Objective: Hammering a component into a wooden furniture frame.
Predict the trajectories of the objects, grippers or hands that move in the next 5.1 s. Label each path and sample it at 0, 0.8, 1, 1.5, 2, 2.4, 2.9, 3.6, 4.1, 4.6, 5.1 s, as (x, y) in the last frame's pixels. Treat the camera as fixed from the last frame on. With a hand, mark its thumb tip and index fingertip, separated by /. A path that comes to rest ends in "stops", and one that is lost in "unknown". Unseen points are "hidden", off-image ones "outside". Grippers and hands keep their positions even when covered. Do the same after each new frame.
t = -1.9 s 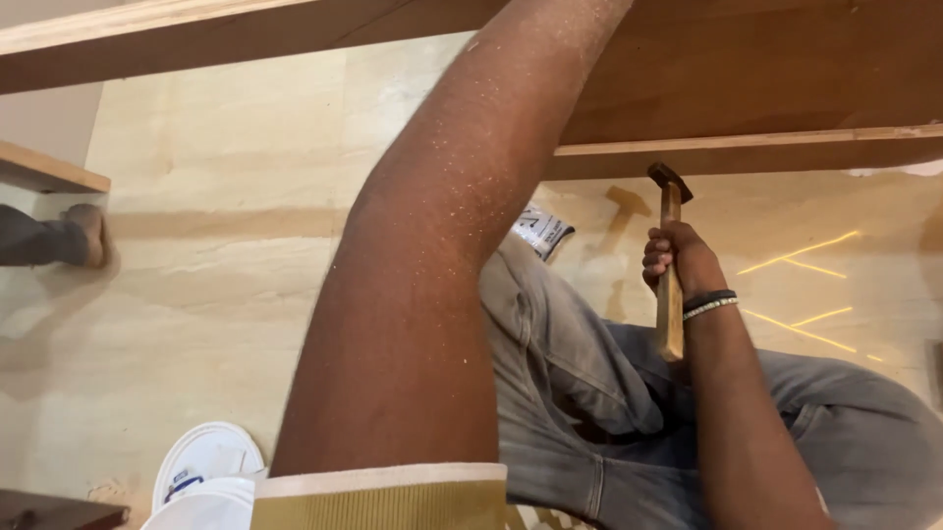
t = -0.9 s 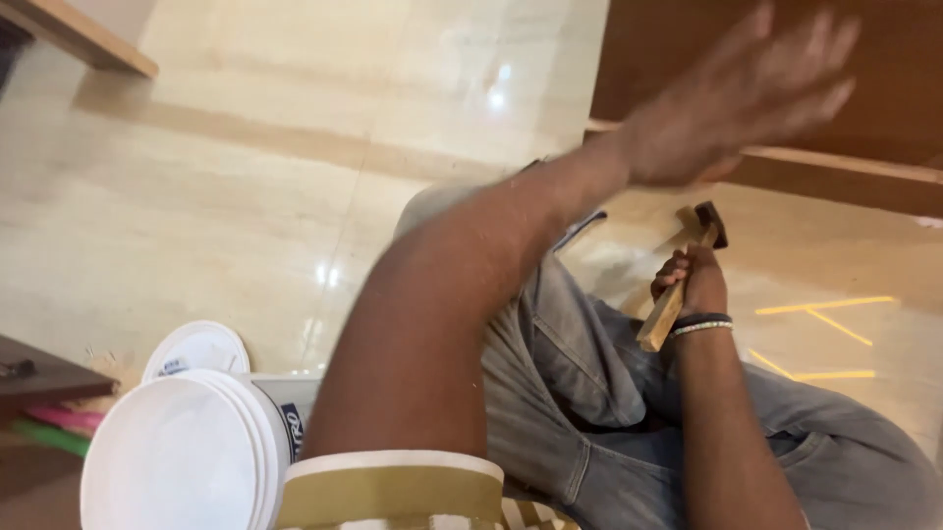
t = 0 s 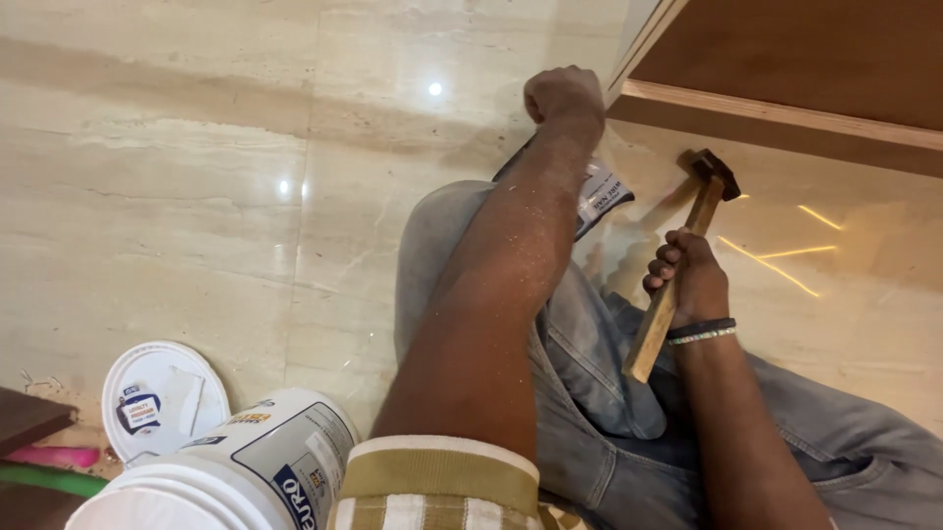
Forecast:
wooden-handled hammer: (682, 258) (681, 266) (681, 266) (685, 266) (681, 261) (680, 263) (677, 262) (678, 261) (685, 261) (915, 280) (917, 156)
left hand: (583, 120)/(575, 104) (569, 115)/(568, 108) (565, 116)/(561, 109) (570, 122)/(569, 112) (585, 108)/(587, 105) (583, 111)/(582, 105) (578, 131)/(574, 127) (578, 158)/(577, 146) (583, 144)/(585, 140) (657, 153)/(653, 150) (677, 121)/(646, 120)
right hand: (683, 233)/(676, 237) (683, 235)/(674, 241) (683, 237)/(673, 243) (684, 237)/(676, 243) (680, 234)/(674, 237) (679, 237)/(672, 239) (673, 235)/(665, 240) (674, 233)/(667, 237) (685, 232)/(678, 238) (837, 254)/(857, 245) (899, 130)/(907, 123)

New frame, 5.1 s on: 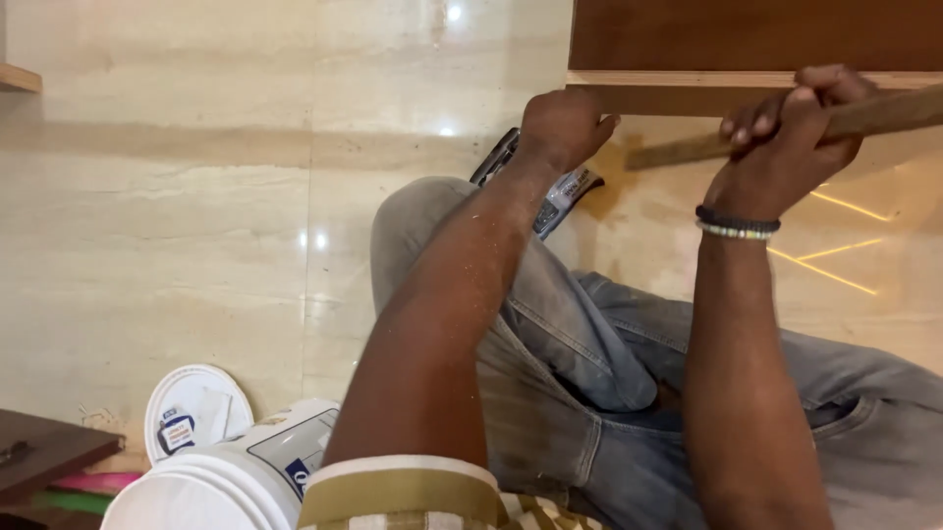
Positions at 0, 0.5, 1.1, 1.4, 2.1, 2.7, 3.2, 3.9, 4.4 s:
wooden-handled hammer: (825, 122) (815, 179) (722, 185) (651, 144) (578, 94) (555, 111) (663, 224) (844, 304) (820, 248)
left hand: (616, 122)/(590, 125) (605, 121)/(554, 137) (599, 108)/(568, 107) (606, 107)/(563, 117) (695, 141)/(629, 118) (740, 146)/(697, 107) (689, 192)/(643, 147) (611, 226)/(630, 144) (622, 210)/(625, 140)
right hand: (804, 100)/(808, 93) (783, 159)/(788, 148) (686, 208)/(683, 193) (656, 187)/(668, 149) (588, 138)/(559, 84) (577, 159)/(542, 117) (679, 269)/(654, 209) (873, 271)/(864, 269) (839, 215)/(828, 222)

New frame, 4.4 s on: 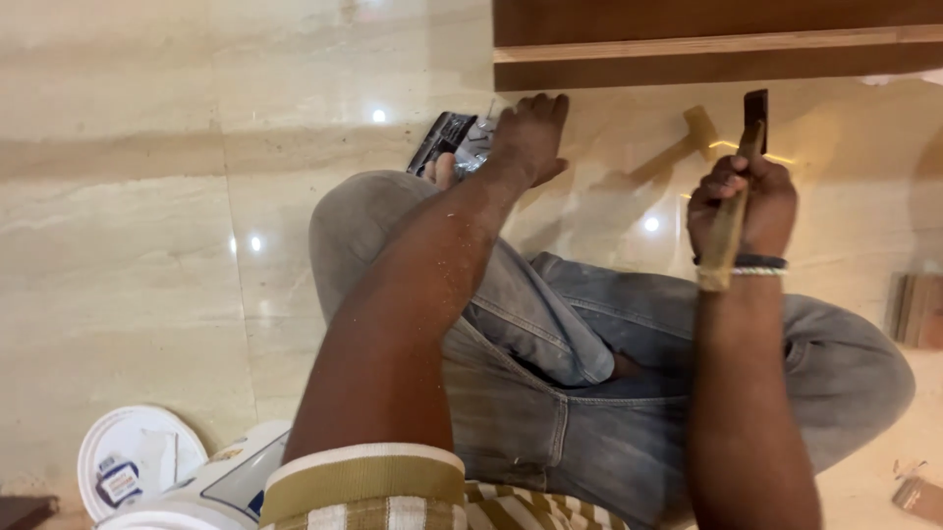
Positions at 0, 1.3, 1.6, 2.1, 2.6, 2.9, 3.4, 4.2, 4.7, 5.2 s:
wooden-handled hammer: (737, 188) (652, 210) (644, 208) (637, 210) (640, 211) (639, 211) (639, 212) (642, 214) (645, 214) (688, 234)
left hand: (559, 170)/(555, 99) (517, 71)/(495, 74) (516, 70)/(494, 76) (514, 71)/(492, 75) (462, 88)/(461, 86) (472, 93)/(469, 95) (483, 149)/(485, 129) (527, 105)/(524, 116) (549, 126)/(542, 137) (567, 109)/(569, 103)
right hand: (750, 155)/(742, 163) (657, 180)/(657, 180) (649, 181)/(648, 175) (642, 186)/(638, 167) (645, 186)/(639, 164) (644, 185)/(639, 162) (645, 186)/(640, 163) (645, 188)/(642, 165) (647, 191)/(644, 163) (686, 202)/(677, 187)

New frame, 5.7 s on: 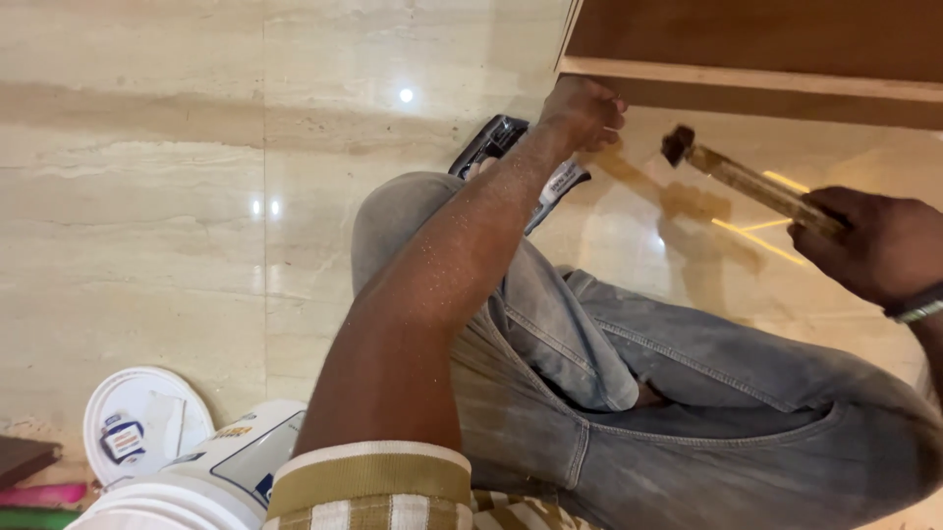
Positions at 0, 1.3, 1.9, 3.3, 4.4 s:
wooden-handled hammer: (774, 196) (736, 212) (735, 216) (717, 158) (748, 232)
left hand: (621, 110)/(620, 109) (611, 102)/(618, 106) (618, 96)/(621, 109) (620, 99)/(619, 109) (622, 85)/(612, 83)
right hand: (789, 231)/(801, 206) (740, 230)/(747, 199) (738, 231)/(742, 202) (745, 171)/(732, 151) (765, 244)/(760, 218)

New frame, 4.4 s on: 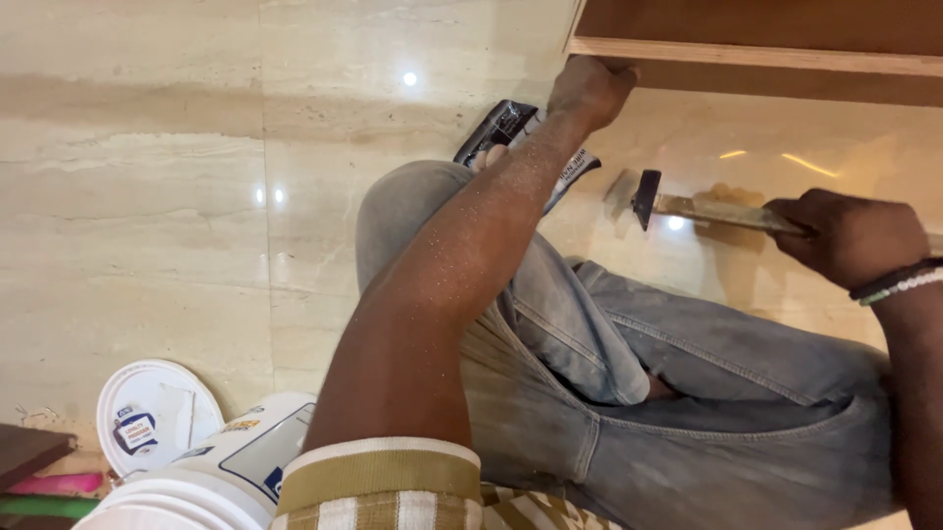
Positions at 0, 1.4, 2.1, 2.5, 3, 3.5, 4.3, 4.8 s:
wooden-handled hammer: (759, 219) (766, 217) (765, 219) (766, 217) (771, 197) (761, 198) (739, 201) (758, 171)
left hand: (635, 68)/(624, 67) (574, 53)/(562, 62) (571, 56)/(559, 63) (572, 56)/(558, 64) (571, 59)/(551, 64) (574, 58)/(553, 66) stops
right hand: (776, 232)/(772, 206) (760, 231)/(769, 203) (758, 233)/(763, 201) (757, 232)/(765, 201) (762, 222)/(777, 190) (757, 220)/(772, 189) (740, 229)/(751, 199) (754, 219)/(769, 211)

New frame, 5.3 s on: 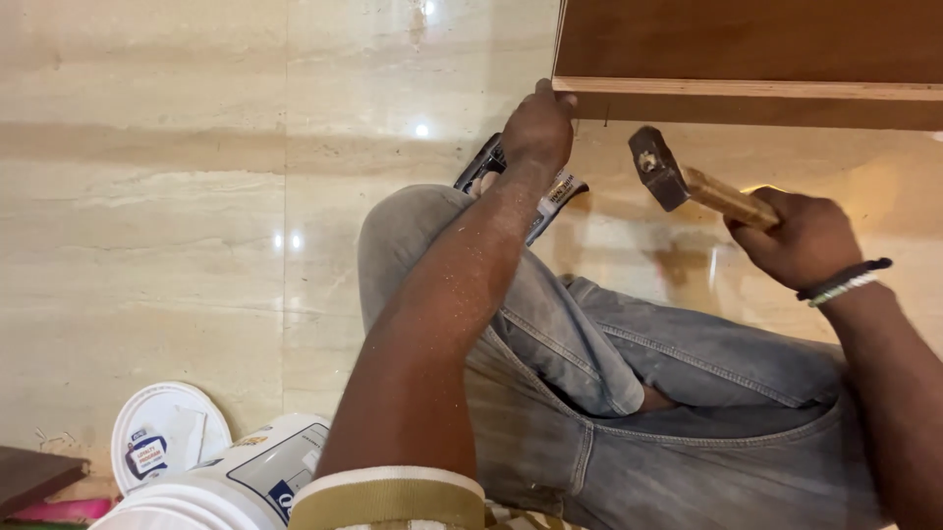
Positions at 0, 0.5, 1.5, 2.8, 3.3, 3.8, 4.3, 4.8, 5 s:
wooden-handled hammer: (744, 206) (723, 199) (710, 226) (719, 211) (735, 166) (722, 207) (741, 158) (729, 210) (723, 236)
left hand: (568, 92)/(549, 97) (583, 106)/(558, 101) (578, 104)/(556, 111) (565, 101)/(562, 105) (576, 101)/(564, 105) (569, 101)/(562, 105) (572, 106)/(562, 110) (575, 110)/(570, 112) (580, 108)/(571, 111)
right hand: (732, 216)/(749, 213) (732, 229)/(753, 225) (725, 244)/(754, 231) (751, 246)/(752, 221) (768, 217)/(759, 197) (757, 247)/(746, 224) (823, 180)/(827, 164) (765, 215)/(773, 185) (752, 255)/(766, 228)

